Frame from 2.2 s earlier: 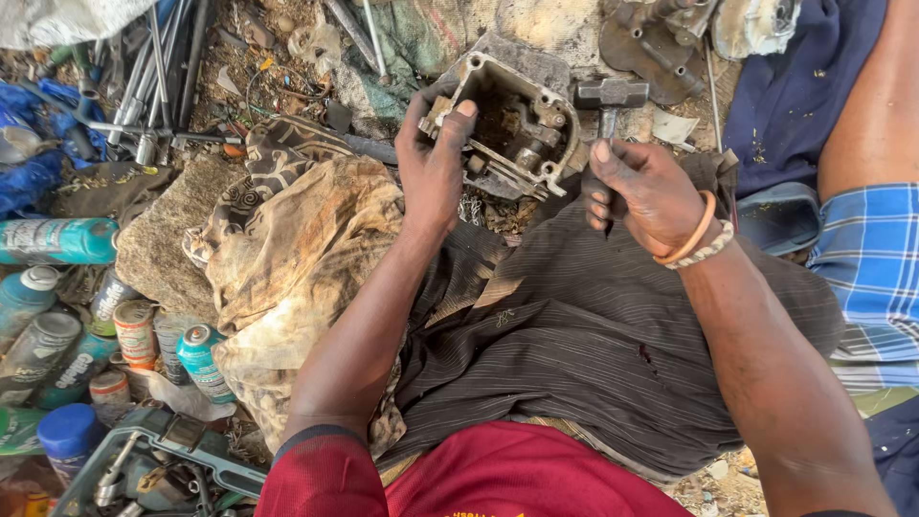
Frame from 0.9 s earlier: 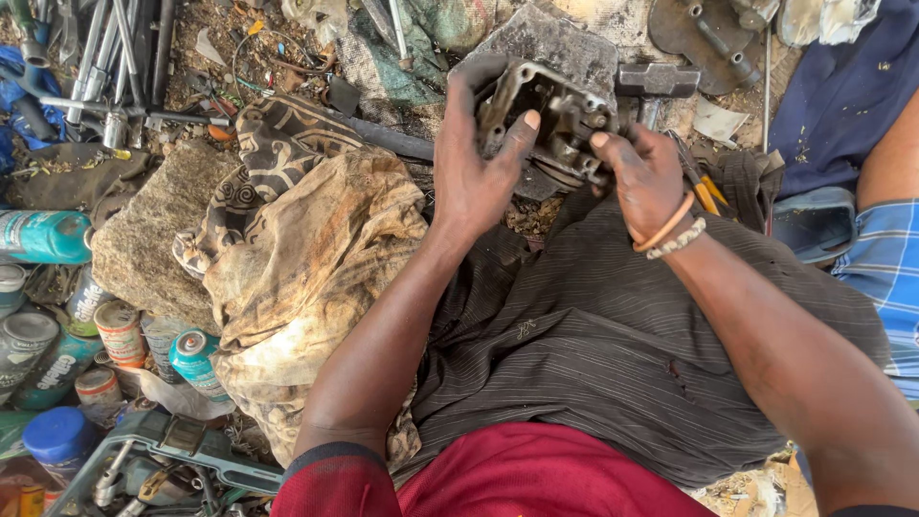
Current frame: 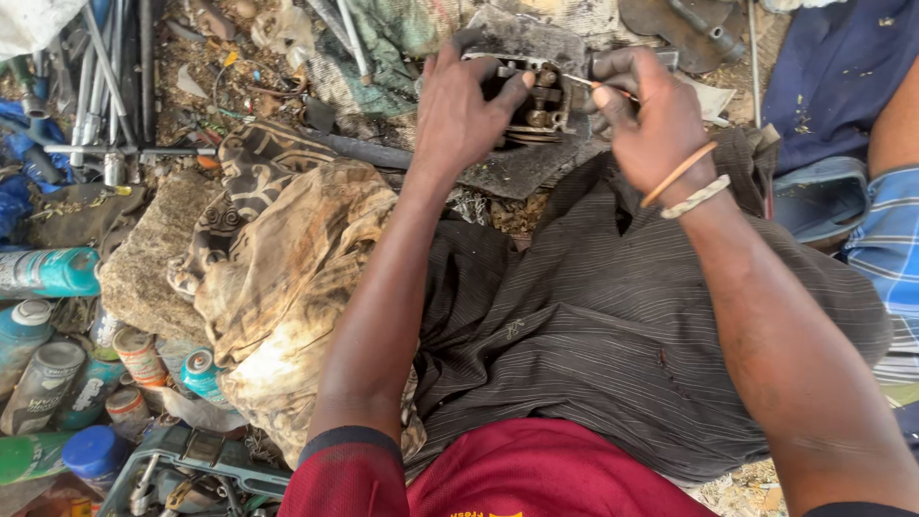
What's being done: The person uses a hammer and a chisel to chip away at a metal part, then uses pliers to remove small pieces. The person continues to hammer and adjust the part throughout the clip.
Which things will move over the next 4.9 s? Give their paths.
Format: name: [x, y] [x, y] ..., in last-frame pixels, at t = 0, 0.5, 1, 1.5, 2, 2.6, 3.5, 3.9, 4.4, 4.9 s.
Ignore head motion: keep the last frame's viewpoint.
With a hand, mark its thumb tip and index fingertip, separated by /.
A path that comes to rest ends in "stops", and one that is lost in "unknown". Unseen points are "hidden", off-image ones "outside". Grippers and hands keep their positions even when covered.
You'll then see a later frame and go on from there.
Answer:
metal engine cylinder head: [528, 101] [521, 100] [517, 98] [524, 97] [532, 92] [525, 99] [520, 109] [527, 119] stops
thin orange-handled chisel: [592, 85] [584, 88] [576, 89] [563, 90] [576, 89] [574, 83] [585, 77] [581, 82] [578, 79] [569, 77]
left hand: [526, 83]/[497, 72] [519, 72]/[492, 85] [517, 71]/[489, 84] [524, 74]/[489, 60] [550, 95]/[511, 23] [536, 98]/[495, 63] [504, 102]/[500, 67] [496, 85]/[533, 78] [500, 97]/[554, 65] [517, 106]/[564, 88]
right hand: [597, 95]/[597, 69] [576, 92]/[581, 82] [576, 96]/[575, 83] [571, 95]/[576, 85] [570, 91]/[583, 83] [574, 93]/[578, 68] [567, 90]/[588, 60] [562, 92]/[604, 50] [564, 90]/[583, 59] [589, 73]/[593, 40]

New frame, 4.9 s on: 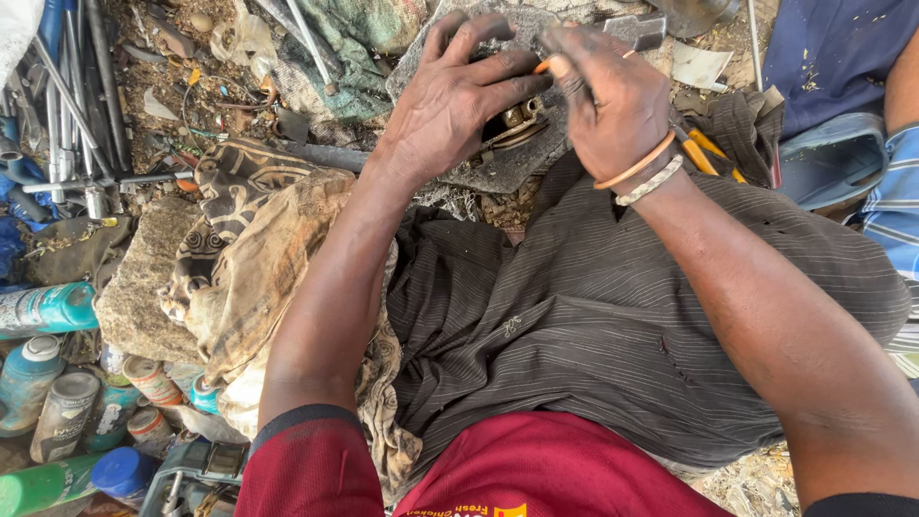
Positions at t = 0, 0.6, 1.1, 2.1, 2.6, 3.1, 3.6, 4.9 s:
yellow-handled pliers: [698, 146] [683, 129] [673, 117] [642, 101] [613, 86] [605, 105] [678, 67] [591, 114]
left hand: [492, 101]/[538, 78] [495, 100]/[539, 73] [483, 95]/[540, 81] [483, 104]/[541, 77] [480, 113]/[547, 75] [486, 115]/[551, 81] [484, 118]/[547, 80] [493, 125]/[547, 79]
right hand: [558, 63]/[557, 27] [597, 37]/[609, 16] [686, 129]/[694, 99] [765, 59]/[796, 2] [599, 127]/[618, 42] [624, 119]/[649, 28] [627, 86]/[683, 7] [632, 118]/[654, 63]

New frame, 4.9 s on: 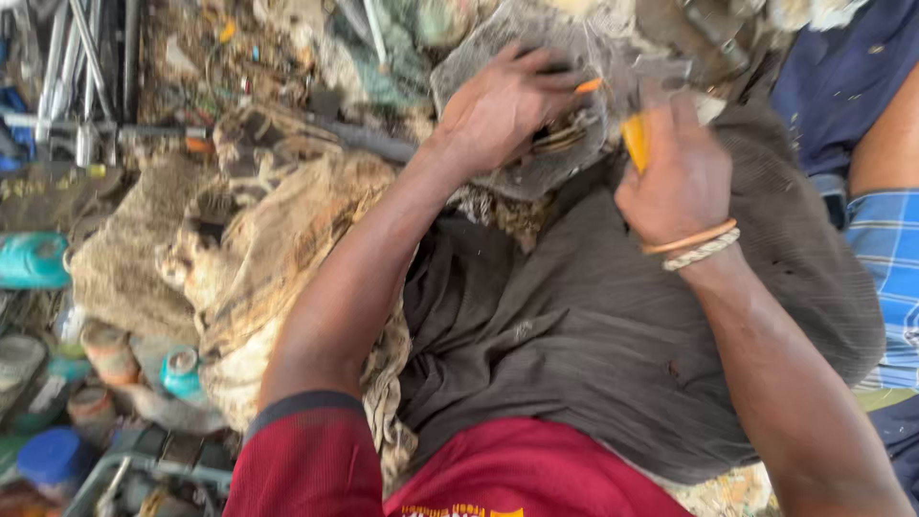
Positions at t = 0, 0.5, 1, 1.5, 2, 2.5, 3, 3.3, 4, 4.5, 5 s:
metal engine cylinder head: [551, 126] [551, 127] [555, 120] [547, 134] [546, 140] [548, 131] [543, 141] [551, 124] [530, 125] stops
thin orange-handled chisel: [586, 88] [587, 88] [593, 82] [585, 95] [582, 104] [584, 95] [577, 107] [586, 87] [564, 104] [561, 93] [570, 94]
yellow-handled pliers: [633, 129] [687, 132] [735, 115] [732, 119] [707, 134] [706, 126] [690, 128] [757, 100] [695, 114] [603, 95] [614, 93]
left hand: [528, 126]/[589, 92] [527, 127]/[579, 104] [528, 127]/[580, 98] [527, 116]/[586, 91] [526, 118]/[588, 94] [532, 116]/[587, 88] [531, 126]/[586, 91] [528, 132]/[582, 97] [512, 104]/[546, 61] [510, 99]/[514, 88] [506, 100]/[528, 71]
right hand: [664, 141]/[700, 93] [668, 144]/[726, 89] [669, 147]/[725, 77] [677, 131]/[723, 87] [674, 139]/[734, 75] [671, 130]/[721, 78] [666, 135]/[703, 79] [679, 122]/[720, 80] [668, 128]/[695, 86] [560, 90]/[596, 48] [578, 83]/[611, 45]

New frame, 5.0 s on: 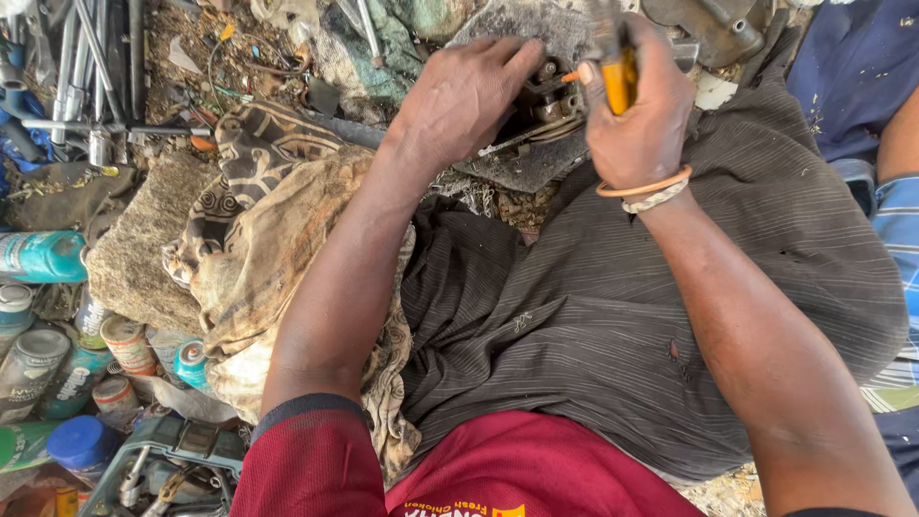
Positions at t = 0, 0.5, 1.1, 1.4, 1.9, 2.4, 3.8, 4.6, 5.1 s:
yellow-handled pliers: [617, 75] [626, 73] [636, 82] [637, 68] [646, 99] [768, 87] [772, 84] [634, 107] [699, 89]
left hand: [506, 85]/[528, 54] [490, 81]/[528, 30] [503, 71]/[512, 52] [504, 75]/[528, 37] [485, 87]/[506, 55] [492, 84]/[517, 45] [499, 80]/[518, 39] [505, 82]/[523, 36] [496, 83]/[520, 33]
right hand: [580, 65]/[613, 24] [598, 66]/[631, 25] [594, 79]/[634, 45] [595, 67]/[621, 43] [633, 103]/[654, 62] [684, 96]/[733, 54] [681, 78]/[744, 49] [641, 111]/[664, 81] [672, 89]/[732, 36]

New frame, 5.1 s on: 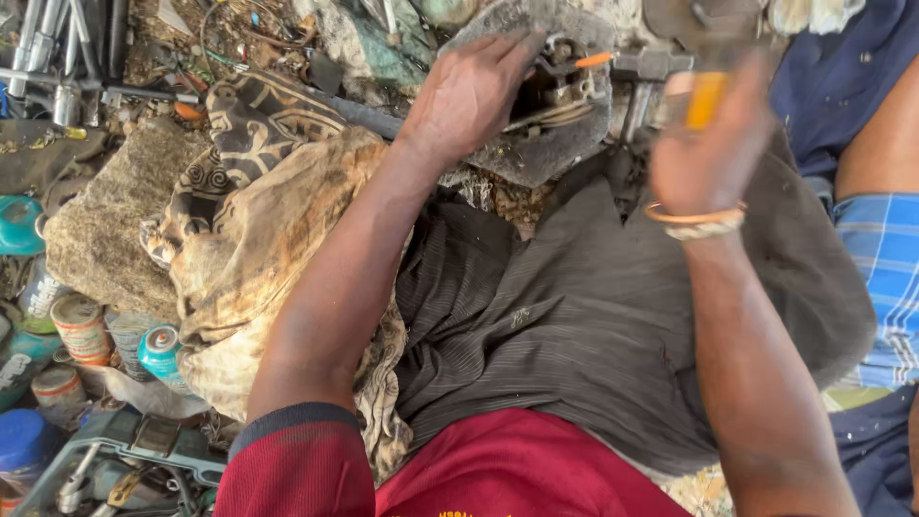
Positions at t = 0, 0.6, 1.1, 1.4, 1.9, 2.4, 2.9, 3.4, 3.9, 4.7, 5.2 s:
yellow-handled pliers: [707, 93] [673, 99] [790, 95] [805, 90] [666, 96] [693, 99] [817, 94] [669, 92] [699, 88] [808, 72] [803, 80]
right hand: [680, 92]/[743, 45] [664, 99]/[690, 79] [702, 109]/[754, 77] [696, 85]/[751, 62] [663, 111]/[712, 67] [670, 93]/[700, 67] [706, 79]/[744, 62] [664, 84]/[699, 67] [668, 107]/[717, 56] [723, 77]/[767, 49] [720, 97]/[787, 70]

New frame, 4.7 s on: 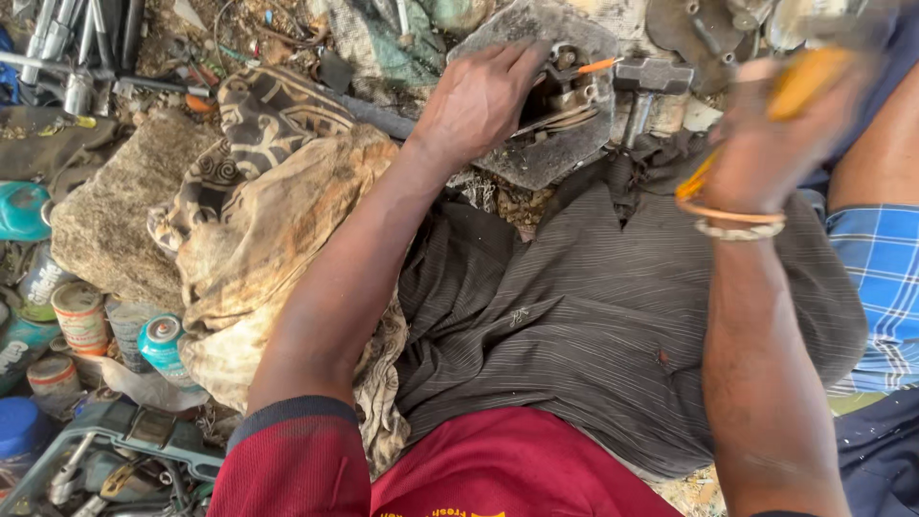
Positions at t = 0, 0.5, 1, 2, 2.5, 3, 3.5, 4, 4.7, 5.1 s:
thin orange-handled chisel: [596, 66] [596, 66] [596, 66] [596, 66] [596, 66] [596, 66] [596, 66] [591, 80] [575, 78] [571, 88]
yellow-handled pliers: [804, 83] [799, 91] [649, 113] [664, 122] [765, 103] [640, 118] [715, 108] [665, 105] [656, 102] [731, 101]
left hand: [514, 72]/[537, 31] [517, 78]/[544, 30] [524, 81]/[536, 47] [518, 80]/[533, 52] [512, 71]/[532, 40] [524, 70]/[531, 50] [516, 75]/[528, 49] [531, 73]/[537, 46] [548, 73]/[546, 24] [563, 79]/[547, 40]
right hand: [722, 86]/[765, 60] [719, 105]/[784, 80] [658, 131]/[687, 102] [671, 123]/[728, 97] [664, 111]/[722, 79] [643, 129]/[671, 101] [649, 128]/[677, 96] [623, 121]/[661, 81] [622, 118]/[639, 104] [654, 117]/[708, 81]

